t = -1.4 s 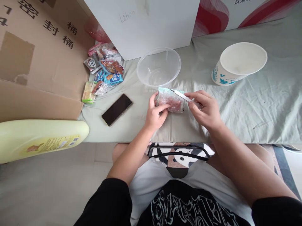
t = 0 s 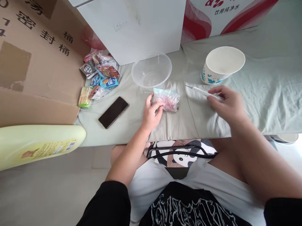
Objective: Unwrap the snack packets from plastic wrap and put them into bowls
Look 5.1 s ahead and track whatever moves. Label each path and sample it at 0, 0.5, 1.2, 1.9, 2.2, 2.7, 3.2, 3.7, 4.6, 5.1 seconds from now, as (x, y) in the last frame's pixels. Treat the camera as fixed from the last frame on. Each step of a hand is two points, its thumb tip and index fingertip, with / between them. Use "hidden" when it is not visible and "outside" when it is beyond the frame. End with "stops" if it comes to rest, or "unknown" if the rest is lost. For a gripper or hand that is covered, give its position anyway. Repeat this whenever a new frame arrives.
green and red snack packets: (166, 100) (172, 104) (173, 103) (173, 103) (173, 103) (170, 106) (169, 110) (181, 108) (154, 74) (154, 74)
clear plastic wrap sheet: (167, 101) (170, 108) (175, 106) (173, 108) (170, 116) (169, 116) (169, 115) (163, 115) (174, 116) (171, 113)
left hand: (160, 107)/(162, 105) (164, 108)/(157, 100) (146, 102)/(148, 100) (154, 117)/(154, 122) (143, 120)/(150, 123) (165, 114)/(161, 107) (156, 103)/(153, 110) (139, 98)/(138, 106) (154, 102)/(153, 108) (142, 104)/(141, 110)
right hand: (207, 97)/(207, 94) (179, 111)/(178, 96) (201, 94)/(196, 88) (199, 102)/(195, 102) (188, 103)/(182, 105) (183, 116)/(186, 122) (166, 123)/(175, 110) (186, 111)/(186, 113) (179, 82)/(175, 79) (181, 110)/(177, 104)

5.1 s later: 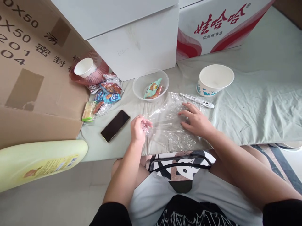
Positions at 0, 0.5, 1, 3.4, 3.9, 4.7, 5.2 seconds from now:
clear plastic wrap sheet: (172, 124) (170, 126) (169, 124) (171, 120) (171, 120) (170, 122) (164, 117)
left hand: (144, 117)/(143, 123) (157, 127)/(150, 115) (143, 111)/(140, 113) unknown
right hand: (182, 121)/(177, 115) (184, 125)/(176, 122) (168, 152)/(157, 151) unknown

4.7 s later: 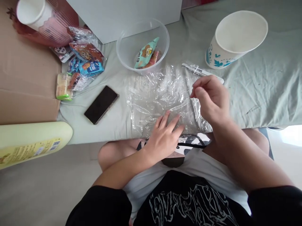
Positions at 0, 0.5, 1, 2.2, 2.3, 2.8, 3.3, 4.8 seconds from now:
clear plastic wrap sheet: (165, 102) (158, 96) (162, 94) (162, 90) (162, 90) (162, 86) (164, 97) (165, 102)
left hand: (174, 134)/(182, 127) (154, 110)/(163, 107) (172, 135)/(176, 111) (121, 84)/(124, 92) (125, 87)/(127, 94) (125, 85)/(123, 90) (131, 95)/(127, 90) (182, 129)/(181, 130)
right hand: (193, 88)/(190, 88) (172, 120)/(166, 112) (201, 88)/(201, 86) (193, 80)/(198, 86) (195, 77)/(198, 84) (193, 83)/(199, 77) (197, 89)/(199, 79) (196, 90)/(192, 90)

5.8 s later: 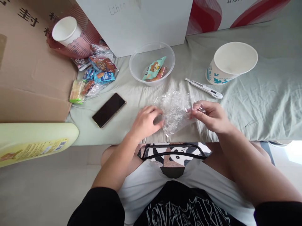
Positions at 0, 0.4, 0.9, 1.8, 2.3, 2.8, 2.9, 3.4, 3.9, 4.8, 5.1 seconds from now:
clear plastic wrap sheet: (175, 112) (177, 113) (179, 120) (181, 122) (179, 124) (168, 115) (168, 113) (170, 104) (170, 101) (171, 110) (171, 107)
left hand: (161, 120)/(162, 116) (157, 111)/(163, 113) (164, 121)/(162, 124) (165, 121)/(160, 127) (162, 127)/(158, 130) (152, 110)/(152, 108) (156, 110)/(156, 109) (163, 117)/(163, 113) (162, 118)/(164, 119) (157, 109)/(157, 109) (156, 106)/(156, 107)
right hand: (190, 111)/(191, 117) (186, 104)/(190, 108) (187, 108)/(187, 103) (185, 110)/(184, 103) (189, 106)/(188, 102) (176, 121)/(172, 115) (175, 122)/(171, 114) (177, 115)/(174, 106) (176, 120)/(174, 108) (184, 107)/(182, 101) (183, 108)/(181, 100)

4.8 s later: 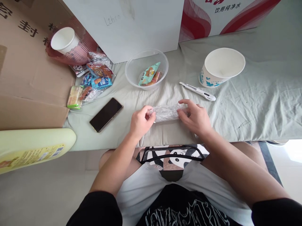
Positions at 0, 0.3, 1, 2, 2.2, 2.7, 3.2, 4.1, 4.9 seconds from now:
clear plastic wrap sheet: (167, 113) (166, 111) (168, 115) (170, 122) (174, 115) (169, 114) (173, 121) (157, 95) (195, 82)
left hand: (153, 113)/(153, 113) (153, 110)/(152, 111) (151, 116)/(155, 113) (160, 108)/(163, 110) (173, 115)/(173, 114) (172, 113)/(168, 110) (168, 112)/(166, 115) (163, 101)/(153, 98) (208, 66)/(210, 64)
right hand: (180, 110)/(177, 104) (178, 111)/(177, 103) (183, 108)/(182, 98) (170, 126)/(173, 131) (179, 107)/(177, 113) (169, 113)/(168, 113) (180, 112)/(177, 111) (187, 101)/(185, 97) (201, 86)/(200, 87)

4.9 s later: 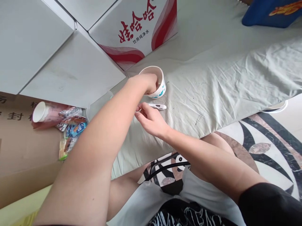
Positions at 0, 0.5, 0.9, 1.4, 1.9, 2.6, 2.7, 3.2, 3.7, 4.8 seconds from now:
white utility knife: (157, 106) (157, 106) (157, 106) (157, 106) (157, 106) (151, 106) (153, 104) (152, 105) (139, 119) (142, 120)
clear plastic wrap sheet: (136, 107) (153, 92) (153, 92) hidden hidden hidden hidden hidden hidden hidden
plastic-wrapped brown and white snack: (70, 144) (70, 144) (70, 144) (64, 145) (124, 135) (119, 131) (119, 129) (122, 131) (125, 129) (125, 130)
left hand: (153, 82)/(150, 82) (115, 102)/(115, 103) (99, 134)/(101, 133) (72, 147)/(65, 142) (125, 139)/(124, 126) (116, 137)/(113, 126) (116, 135)/(112, 126) (119, 137)/(119, 126) (124, 134)/(124, 126) (132, 132)/(120, 130)
right hand: (134, 113)/(136, 113) (136, 122)/(137, 124) (127, 139)/(131, 138) (128, 141)/(132, 141) (130, 135)/(130, 127) (142, 117)/(141, 113) (147, 115)/(146, 110) (146, 118)/(141, 110) (132, 135)/(129, 126) (136, 132)/(130, 126)

